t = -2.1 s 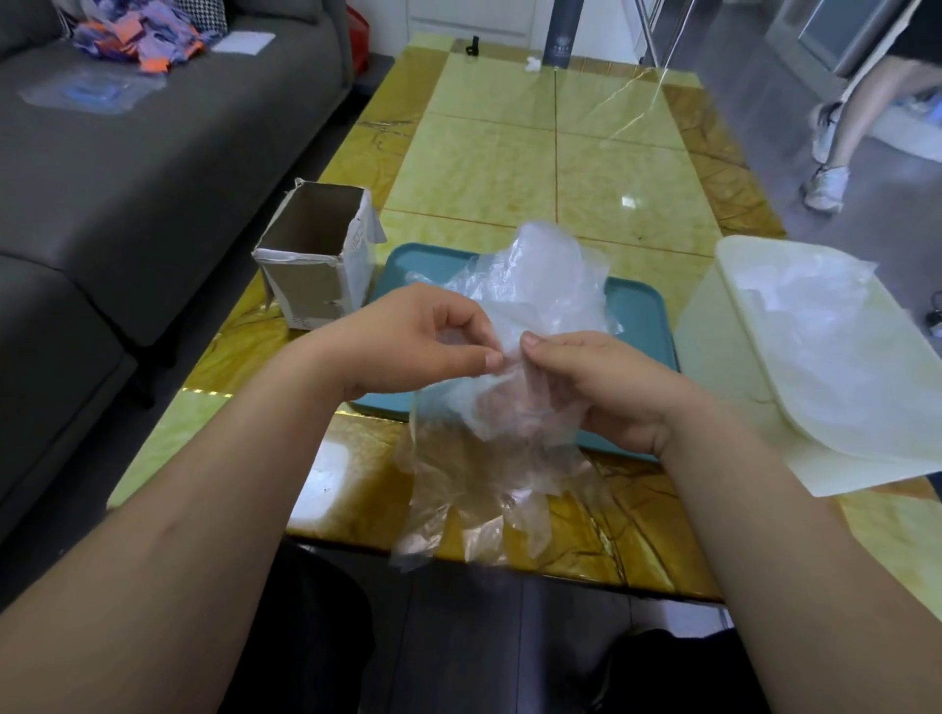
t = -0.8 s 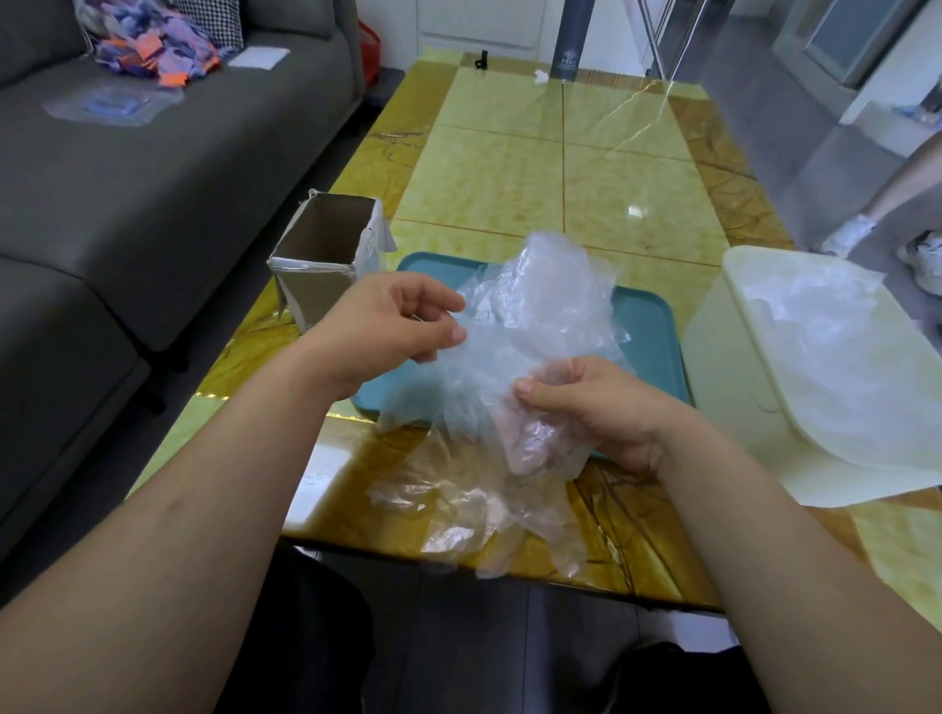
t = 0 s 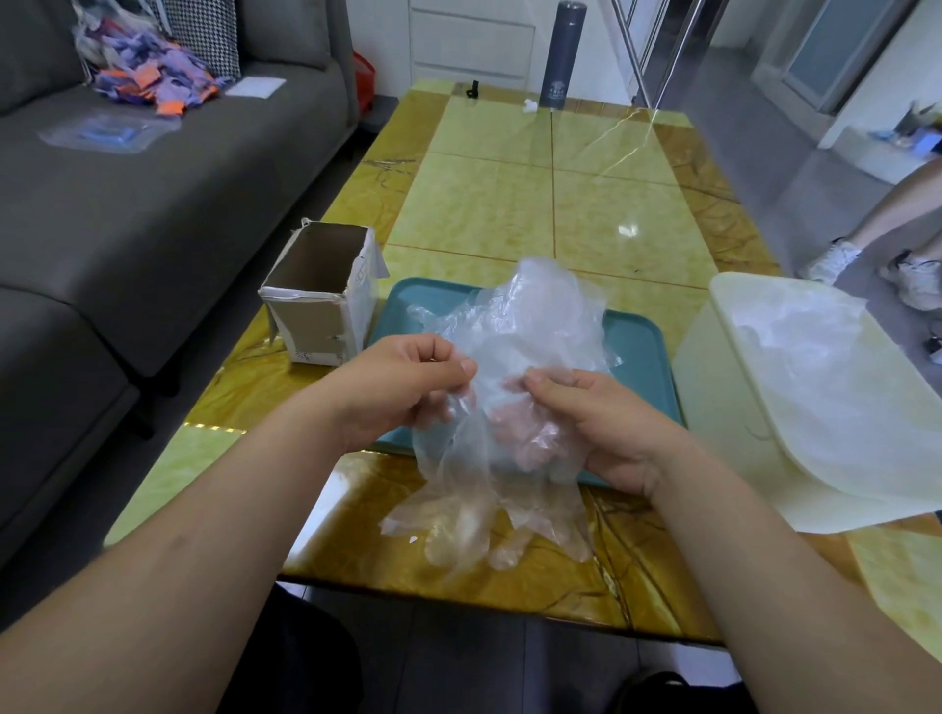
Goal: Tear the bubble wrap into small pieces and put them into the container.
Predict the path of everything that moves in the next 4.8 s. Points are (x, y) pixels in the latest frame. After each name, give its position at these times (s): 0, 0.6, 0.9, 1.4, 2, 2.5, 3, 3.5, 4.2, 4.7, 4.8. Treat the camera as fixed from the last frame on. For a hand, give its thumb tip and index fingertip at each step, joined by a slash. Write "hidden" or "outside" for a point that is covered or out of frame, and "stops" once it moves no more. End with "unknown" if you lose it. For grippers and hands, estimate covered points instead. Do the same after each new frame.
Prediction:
clear plastic gloves: (493, 456) (509, 461) (503, 442) (512, 415) (588, 377) (820, 369) (862, 392) (812, 425) (806, 428) (837, 386) (837, 386)
left hand: (474, 368)/(463, 379) (482, 411)/(484, 389) (479, 430)/(475, 431) (488, 401)/(490, 400) (562, 341)/(567, 345) (811, 322)/(785, 335) (811, 389)/(768, 402) (815, 367)/(816, 377) (783, 364)/(783, 380) (542, 437)/(545, 409) (531, 450)/(530, 425)
right hand: (525, 379)/(505, 388) (540, 369)/(528, 371) (549, 342)/(542, 376) (546, 365)/(535, 388) (641, 326)/(623, 330) (905, 331)/(899, 339) (897, 311)/(918, 281) (804, 376)/(786, 369) (826, 402)/(797, 409) (632, 343)/(598, 309) (597, 391)/(572, 353)

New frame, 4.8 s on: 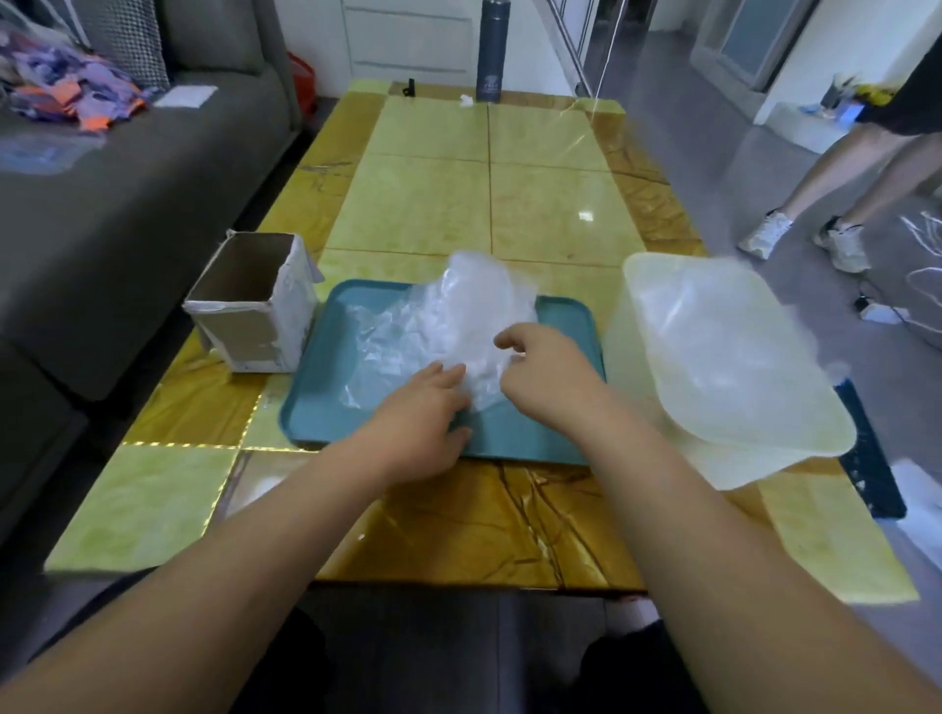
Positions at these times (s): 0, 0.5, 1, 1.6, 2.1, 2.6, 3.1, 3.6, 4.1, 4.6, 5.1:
clear plastic glove: hidden (468, 365) (441, 400) (451, 442) (497, 464) (517, 451) (525, 444) (524, 414) (535, 390) (524, 393) (489, 411)
clear plastic glove: hidden hidden hidden hidden hidden hidden hidden (457, 395) (464, 405) (449, 412) (398, 501)
left hand: (464, 434)/(465, 411) (423, 371)/(439, 350) (428, 369)/(427, 360) (411, 361)/(411, 361) (434, 379)/(446, 371) (416, 391)/(391, 405) (438, 388)/(443, 381) (453, 409)/(443, 389) (428, 451)/(433, 432) (407, 428)/(417, 432) (399, 428)/(402, 429)
right hand: (515, 372)/(494, 339) (474, 404)/(498, 341) (454, 375)/(476, 381) (471, 379)/(489, 349) (528, 407)/(529, 420) (532, 373)/(542, 394) (547, 356)/(564, 381) (558, 354)/(552, 372) (583, 328)/(565, 322) (569, 338)/(550, 336) (497, 356)/(495, 358)

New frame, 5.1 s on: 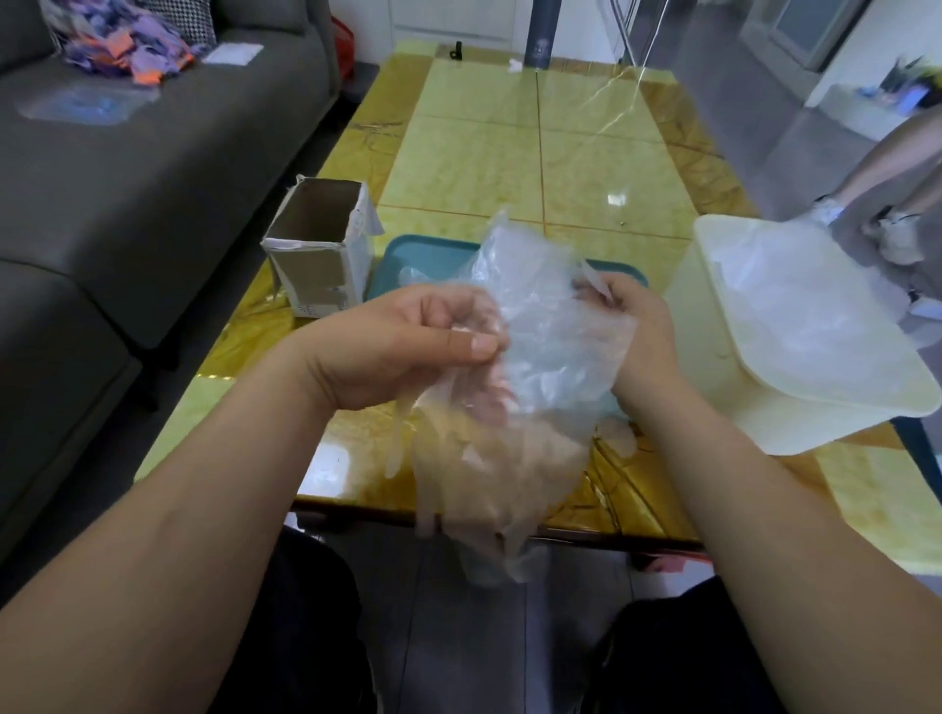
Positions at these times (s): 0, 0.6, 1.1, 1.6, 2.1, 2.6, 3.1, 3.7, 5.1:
clear plastic glove: (559, 361) (531, 405) (515, 424) (516, 365) (524, 336) (708, 248) (806, 294) (824, 351) (808, 311)
clear plastic glove: (493, 427) (494, 427) (497, 432) (506, 370) (514, 340) (688, 255) (788, 299) (804, 351) hidden
left hand: (496, 356)/(498, 358) (486, 331)/(488, 337) (494, 359)/(501, 338) (490, 356)/(502, 362) (499, 329)/(507, 342) (669, 262)/(685, 273) (727, 257)/(718, 280) (781, 326)/(760, 316) (500, 354)/(488, 331)
right hand: (571, 307)/(570, 307) (535, 307)/(505, 339) (538, 340)/(505, 352) (552, 318)/(537, 332) (563, 293)/(565, 310) (776, 202)/(787, 214) (855, 273)/(863, 271) (790, 291)/(785, 291) (548, 352)/(554, 336)

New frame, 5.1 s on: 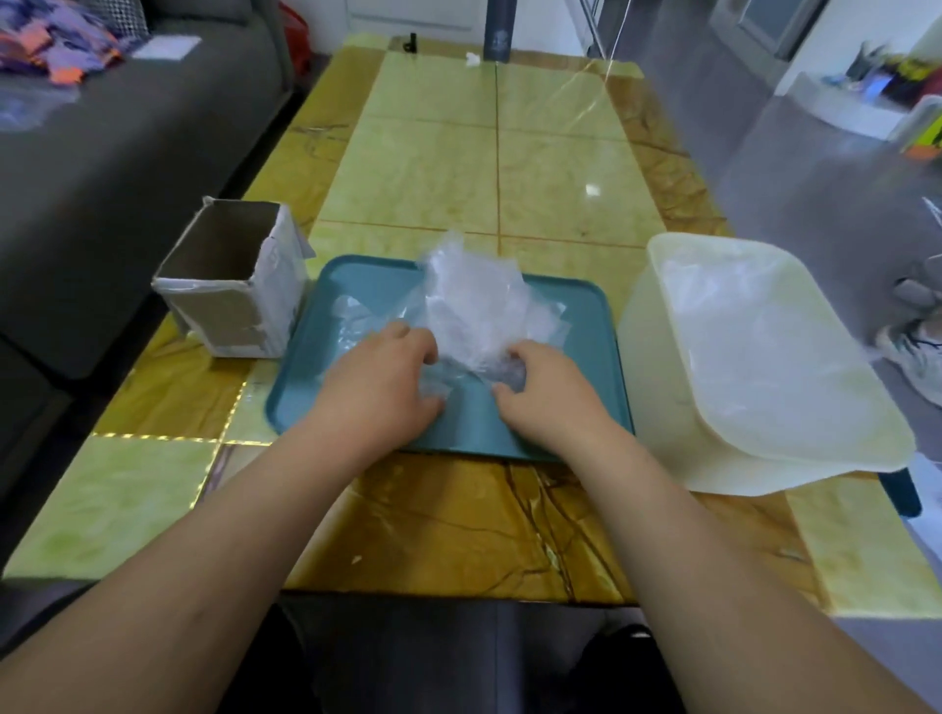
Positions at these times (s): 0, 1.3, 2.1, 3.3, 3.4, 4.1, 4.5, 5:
clear plastic glove: (456, 361) (454, 412) (522, 445) (501, 426) (496, 423) (509, 428) (503, 416) (482, 439)
clear plastic glove: hidden hidden (503, 329) (461, 358) (460, 358) (449, 384) (377, 319) (440, 432)
left hand: (442, 394)/(429, 367) (432, 375)/(421, 369) (447, 368)/(488, 344) (429, 377)/(444, 389) (424, 374)/(446, 381) (468, 363)/(452, 314) (341, 270)/(353, 271) (452, 368)/(439, 370)
right hand: (497, 388)/(505, 368) (499, 318)/(473, 365) (554, 375)/(566, 401) (519, 351)/(516, 351) (524, 347)/(522, 345) (510, 353)/(504, 351) (537, 326)/(517, 351) (483, 344)/(465, 352)

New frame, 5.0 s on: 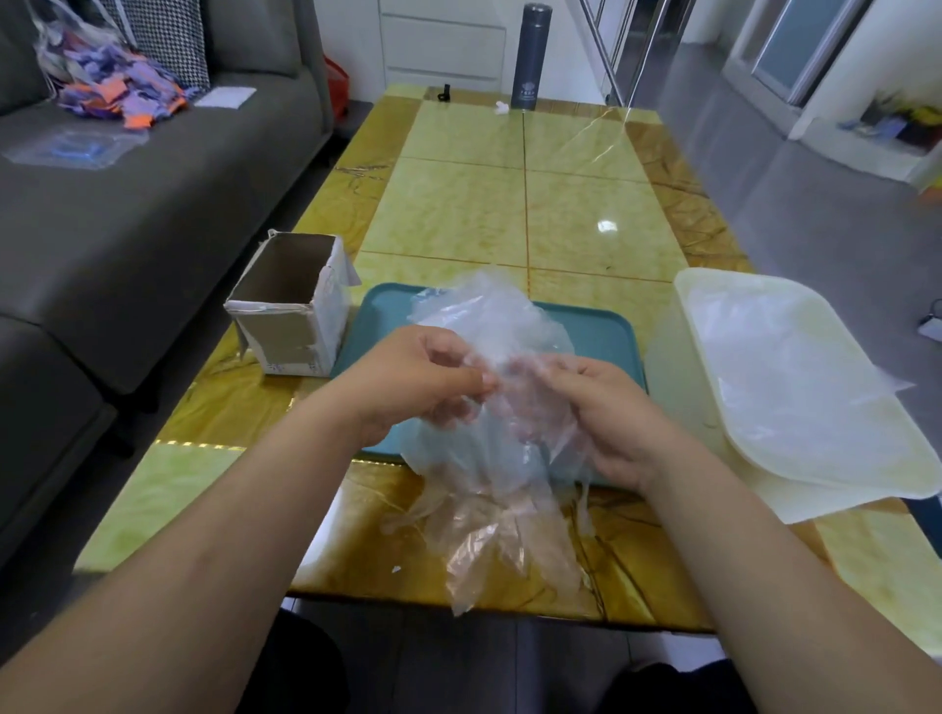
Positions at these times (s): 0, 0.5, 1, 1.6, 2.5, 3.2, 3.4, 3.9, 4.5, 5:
clear plastic glove: (518, 456) (498, 460) (500, 456) (507, 410) (488, 434) (610, 337) (754, 316) (785, 391) (781, 425) (798, 379)
clear plastic glove: (478, 449) (479, 465) (483, 456) (495, 405) (480, 429) (600, 339) (745, 320) (781, 390) (776, 424) hidden
left hand: (493, 388)/(480, 389) (507, 384)/(472, 383) (482, 374)/(470, 363) (486, 381)/(470, 394) (479, 407)/(484, 415) (602, 300)/(602, 303) (709, 296)/(714, 299) (757, 306)/(719, 290) (759, 379)/(748, 393) (479, 409)/(479, 373)
right hand: (523, 366)/(505, 374) (515, 387)/(494, 384) (535, 382)/(512, 391) (581, 344)/(558, 353) (556, 352)/(517, 379) (684, 305)/(687, 313) (818, 291)/(824, 293) (832, 323)/(872, 283) (758, 394)/(747, 383) (548, 339)/(530, 338)

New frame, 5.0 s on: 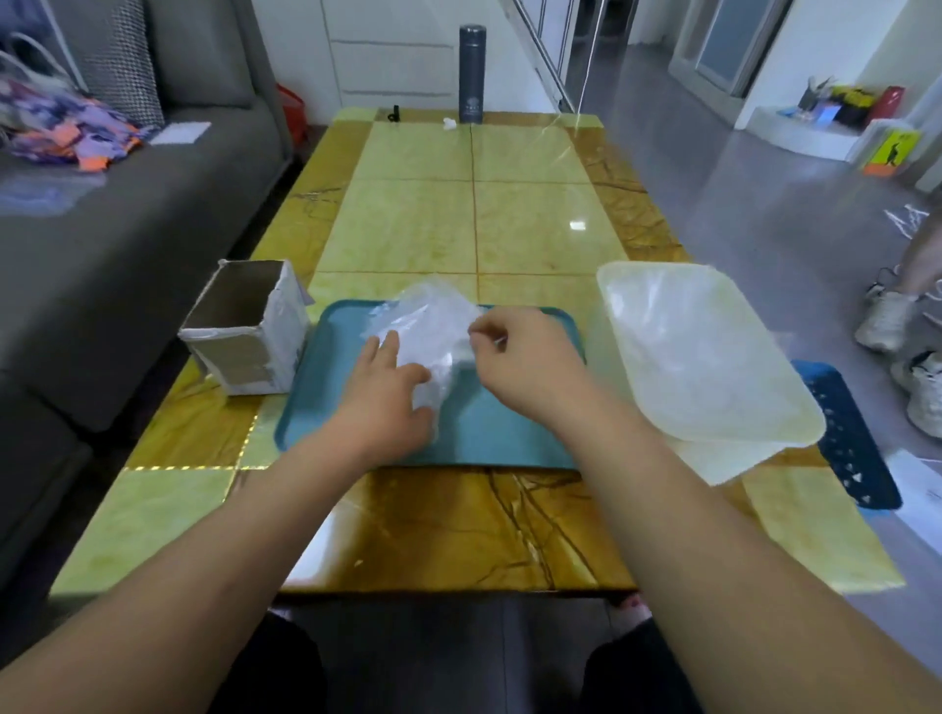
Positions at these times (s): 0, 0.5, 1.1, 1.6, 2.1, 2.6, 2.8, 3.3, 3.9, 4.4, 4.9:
clear plastic glove: (427, 342) (426, 352) (425, 375) (448, 386) (466, 374) (437, 401) (425, 419) (427, 433) (474, 463) (476, 470) (456, 469)
clear plastic glove: hidden hidden hidden hidden hidden hidden hidden (410, 327) (423, 359) (420, 346) (446, 360)
left hand: (429, 409)/(429, 376) (403, 351)/(406, 342) (409, 413)/(407, 425) (402, 414)/(389, 420) (410, 377)/(417, 382) (422, 367)/(408, 346) (414, 375)/(410, 389) (415, 392)/(412, 400) (405, 403)/(398, 400) (372, 354)/(370, 354) (402, 357)/(374, 329)
right hand: (478, 337)/(464, 339) (457, 382)/(465, 356) (447, 377)/(439, 365) (481, 333)/(473, 354) (491, 306)/(481, 359) (458, 387)/(446, 383) (482, 398)/(460, 383) (445, 385)/(451, 387) (529, 411)/(511, 401) (499, 389)/(504, 408) (477, 394)/(471, 383)

